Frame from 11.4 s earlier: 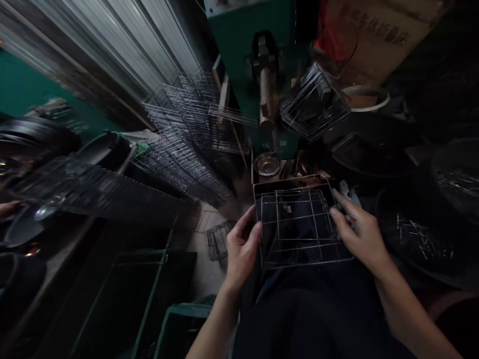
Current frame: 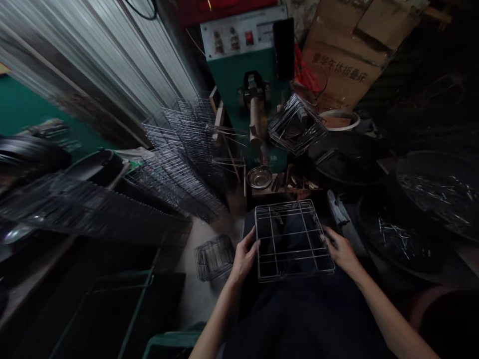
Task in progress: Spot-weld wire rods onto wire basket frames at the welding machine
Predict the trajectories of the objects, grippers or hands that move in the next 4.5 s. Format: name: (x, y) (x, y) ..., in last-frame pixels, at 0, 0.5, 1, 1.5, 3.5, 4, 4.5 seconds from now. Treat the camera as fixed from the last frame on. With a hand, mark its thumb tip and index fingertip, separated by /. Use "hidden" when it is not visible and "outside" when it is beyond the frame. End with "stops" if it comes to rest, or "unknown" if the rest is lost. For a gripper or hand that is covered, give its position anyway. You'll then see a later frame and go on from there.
wire mesh basket: (292, 239) (289, 234) (274, 260) hidden (278, 223) (264, 208) (259, 203)
bunch of short wire rods: hidden hidden hidden hidden hidden (310, 191) (279, 192)
left hand: (262, 241)/(257, 226) (257, 246)/(254, 230) (275, 241)/(284, 203) unknown
right hand: (322, 236)/(316, 227) (320, 239)/(315, 226) (321, 263)/(315, 238) (438, 196)/(440, 196) (417, 184)/(421, 190) (301, 196)/(297, 196) (275, 193)/(266, 185)

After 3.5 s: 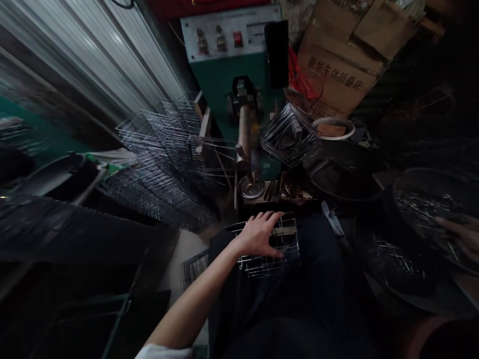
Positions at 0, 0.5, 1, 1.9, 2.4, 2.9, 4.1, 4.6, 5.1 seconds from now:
wire mesh basket: (269, 244) (249, 228) (241, 215) (239, 209) (235, 206) (236, 202) (235, 193) (242, 188) (237, 194)
bunch of short wire rods: hidden (305, 225) (270, 219) (262, 215) (258, 209) (258, 200) (261, 189) (274, 192) (268, 207)
left hand: (283, 259)/(284, 213) (252, 241)/(253, 205) (245, 227)/(246, 199) (239, 222)/(241, 197) (235, 215)/(238, 190) (237, 205)/(238, 183) (237, 192)/(238, 170) (229, 203)/(220, 170) (220, 212)/(212, 188)
right hand: (419, 215)/(422, 219) (295, 232)/(290, 228) (266, 218)/(256, 210) (260, 216)/(250, 208) (255, 208)/(245, 201) (253, 197)/(246, 193) (255, 186)/(255, 189) (267, 192)/(269, 192) (260, 207)/(269, 211)

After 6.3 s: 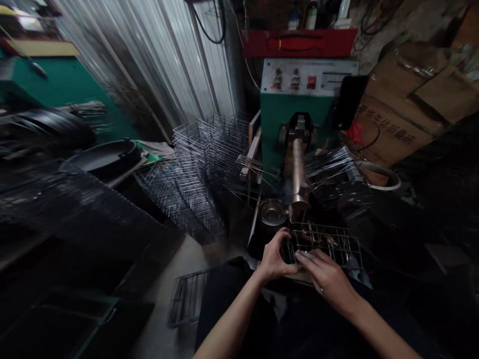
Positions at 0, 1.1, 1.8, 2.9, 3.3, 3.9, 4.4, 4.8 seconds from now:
wire mesh basket: (322, 248) (312, 232) (306, 223) (275, 237) (313, 261) (319, 248) (318, 240) (312, 232)
bunch of short wire rods: (313, 273) (305, 243) (307, 229) (327, 269) (301, 275) (311, 268) (308, 257) (305, 243)
left hand: (299, 267)/(291, 239) (294, 241)/(286, 220) (291, 228)/(284, 207) (256, 260)/(244, 231) (289, 277)/(282, 242) (295, 264)/(290, 236) (298, 256)/(290, 230) (293, 240)/(287, 220)
right hand: (311, 266)/(293, 254) (299, 236)/(296, 234) (299, 223)/(299, 227) (321, 275)/(316, 271) (297, 273)/(290, 269) (305, 262)/(292, 252) (305, 253)/(293, 244) (299, 236)/(295, 235)

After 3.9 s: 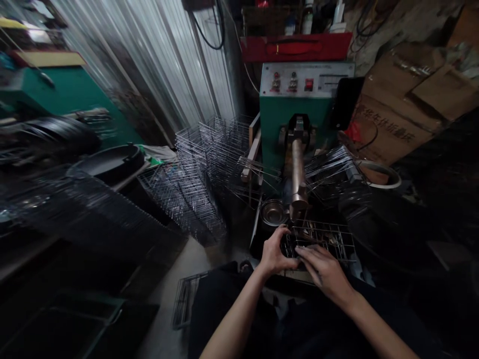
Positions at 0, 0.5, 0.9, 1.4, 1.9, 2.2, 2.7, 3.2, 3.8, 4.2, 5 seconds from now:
wire mesh basket: (320, 246) (318, 238) (313, 231) (309, 231) (306, 226) (299, 225) (300, 228) (277, 236) (292, 245) (315, 242) (321, 240)
bunch of short wire rods: (311, 265) (309, 255) (306, 241) (309, 242) (308, 229) (309, 228) (335, 245) (310, 269) (297, 274) (305, 254) (309, 256)
left hand: (297, 262)/(291, 235) (299, 254)/(291, 229) (294, 239)/(288, 219) (292, 237)/(282, 216) (292, 228)/(280, 208) (286, 234)/(274, 200) (281, 251)/(272, 223) (257, 258)/(246, 225) (266, 260)/(261, 222) (294, 260)/(286, 220) (296, 257)/(289, 219)
right hand: (306, 259)/(293, 250) (306, 251)/(294, 243) (300, 234)/(296, 233) (298, 232)/(302, 232) (301, 222)/(301, 225) (304, 225)/(302, 226) (325, 242)/(330, 235) (311, 279)/(300, 261) (298, 279)/(284, 277) (306, 258)/(294, 248) (309, 255)/(295, 248)

